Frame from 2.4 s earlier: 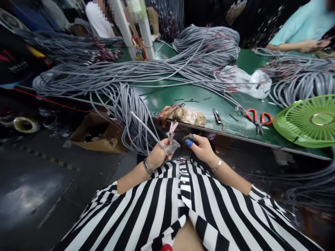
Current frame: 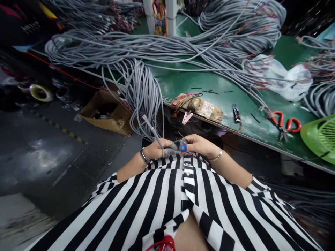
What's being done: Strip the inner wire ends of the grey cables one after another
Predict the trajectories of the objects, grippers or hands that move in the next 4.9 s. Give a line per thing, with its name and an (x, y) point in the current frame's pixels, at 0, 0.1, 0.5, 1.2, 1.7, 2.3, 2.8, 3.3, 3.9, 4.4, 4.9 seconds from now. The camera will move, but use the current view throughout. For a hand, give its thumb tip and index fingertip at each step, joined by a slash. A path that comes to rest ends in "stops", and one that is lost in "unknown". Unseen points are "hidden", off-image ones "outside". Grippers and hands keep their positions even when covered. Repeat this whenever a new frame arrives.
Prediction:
grey cable with coloured inner wires: (161, 146) (160, 145) (151, 139) (160, 140) (155, 123) (167, 121) (168, 121) (164, 129) (163, 121) (167, 121) (163, 128)
left hand: (176, 152)/(175, 154) (174, 152)/(173, 154) (166, 143)/(167, 145) (171, 151)/(170, 153) (170, 128)/(171, 128) (180, 125)/(180, 126) (182, 127)/(180, 129) (177, 138)/(178, 140) (176, 125)/(176, 126) (180, 126)/(180, 128) (176, 135)/(176, 136)
right hand: (180, 149)/(183, 150) (176, 145)/(180, 146) (180, 145)/(178, 129) (173, 143)/(179, 147) (197, 114)/(194, 126) (191, 109)/(185, 119) (193, 108)/(184, 117) (195, 113)/(187, 124) (187, 112)/(190, 120) (191, 110)/(186, 119) (194, 113)/(187, 124)

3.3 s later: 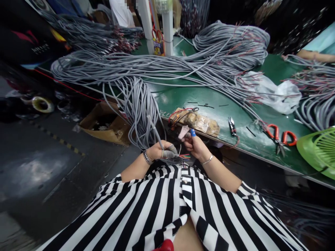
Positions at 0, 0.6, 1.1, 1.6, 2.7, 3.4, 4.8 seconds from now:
grey cable with coloured inner wires: (161, 145) (160, 137) (164, 136) (160, 143) (172, 153) (174, 151) (173, 156)
left hand: (174, 155)/(175, 155) (173, 141)/(173, 141) (177, 142)/(177, 143) (173, 151)/(174, 151) (179, 164)/(178, 163) (178, 154)/(177, 153) (173, 157)/(173, 157)
right hand: (192, 128)/(185, 139) (184, 128)/(186, 135) (187, 126)/(183, 134) (191, 129)/(184, 138) (179, 147)/(180, 148) (191, 152)/(190, 152) (190, 154)/(197, 155)

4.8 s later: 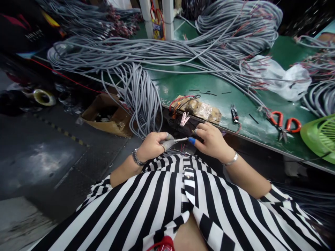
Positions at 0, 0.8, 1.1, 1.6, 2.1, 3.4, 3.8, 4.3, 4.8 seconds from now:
right hand: (191, 139)/(197, 141) (190, 137)/(193, 142) (190, 146)/(192, 147) (189, 141)/(194, 143) (190, 136)/(192, 138) (197, 138)/(202, 140) (195, 139)/(198, 141) (194, 139)/(198, 142) (202, 130)/(203, 131)

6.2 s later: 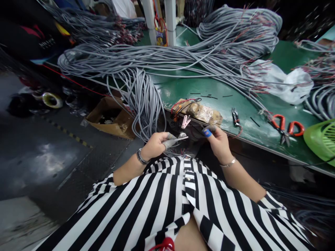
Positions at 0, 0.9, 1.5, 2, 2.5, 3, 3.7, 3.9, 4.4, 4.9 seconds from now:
grey cable with coloured inner wires: (176, 140) (177, 139) (177, 144) (176, 138) (172, 135) (176, 137) (174, 138) (175, 131) stops
left hand: (176, 144)/(178, 143) (178, 142)/(177, 142) (179, 148)/(177, 146) (176, 141)/(174, 139) (171, 133)/(168, 137) (177, 139)/(174, 141) (173, 139)/(174, 138) (174, 132)/(176, 131) (177, 130)/(177, 129) (180, 131)/(179, 132)

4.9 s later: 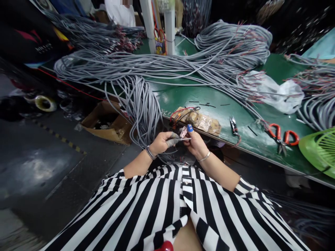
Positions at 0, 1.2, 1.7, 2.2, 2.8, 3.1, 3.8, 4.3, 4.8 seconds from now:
grey cable with coloured inner wires: (177, 140) (176, 154) (176, 141) (177, 145) (176, 146) (181, 152) (183, 152) (182, 152) (182, 155)
left hand: (179, 141)/(179, 141) (175, 157)/(176, 155) (175, 143)/(175, 141) (176, 146)/(177, 145) (179, 151)/(182, 141) (185, 152)/(187, 150) (187, 153)/(184, 157) (186, 152)/(182, 157) (186, 155)/(182, 160)
right hand: (189, 124)/(187, 134) (182, 141)/(188, 146) (188, 126)/(185, 134) (192, 126)/(185, 136) (231, 128)/(237, 125) (234, 128)/(235, 124) (201, 152)/(207, 150) (198, 151)/(204, 153) (193, 154)/(202, 157)

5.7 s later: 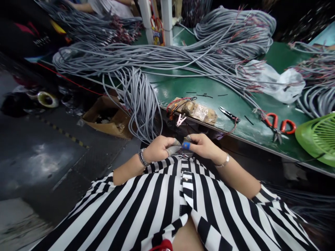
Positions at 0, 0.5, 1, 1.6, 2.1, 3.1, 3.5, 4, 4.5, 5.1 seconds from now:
grey cable with coloured inner wires: (178, 147) (173, 135) (171, 132) (173, 136) (173, 141) (167, 130) (167, 131) (171, 133) (171, 133) (173, 136)
small black wire snips: (229, 115) (229, 115) (229, 115) (229, 115) (229, 115) (226, 114) (217, 117) (185, 134) (184, 132) (185, 136)
left hand: (179, 150)/(180, 151) (176, 131)/(174, 137) (171, 129)/(170, 135) (174, 138)/(176, 135) (175, 142)/(172, 143) (168, 130)/(168, 135) (169, 131)/(168, 135) (173, 134)/(172, 135) (173, 133)/(171, 135) (176, 137)/(174, 137)
right hand: (183, 147)/(188, 149) (181, 134)/(180, 137) (180, 134)/(181, 129) (181, 136)/(184, 139) (184, 140)/(186, 144) (228, 117)/(229, 117) (214, 121)/(217, 121) (188, 139)/(185, 133) (188, 137)/(185, 131) (186, 139)/(184, 136)

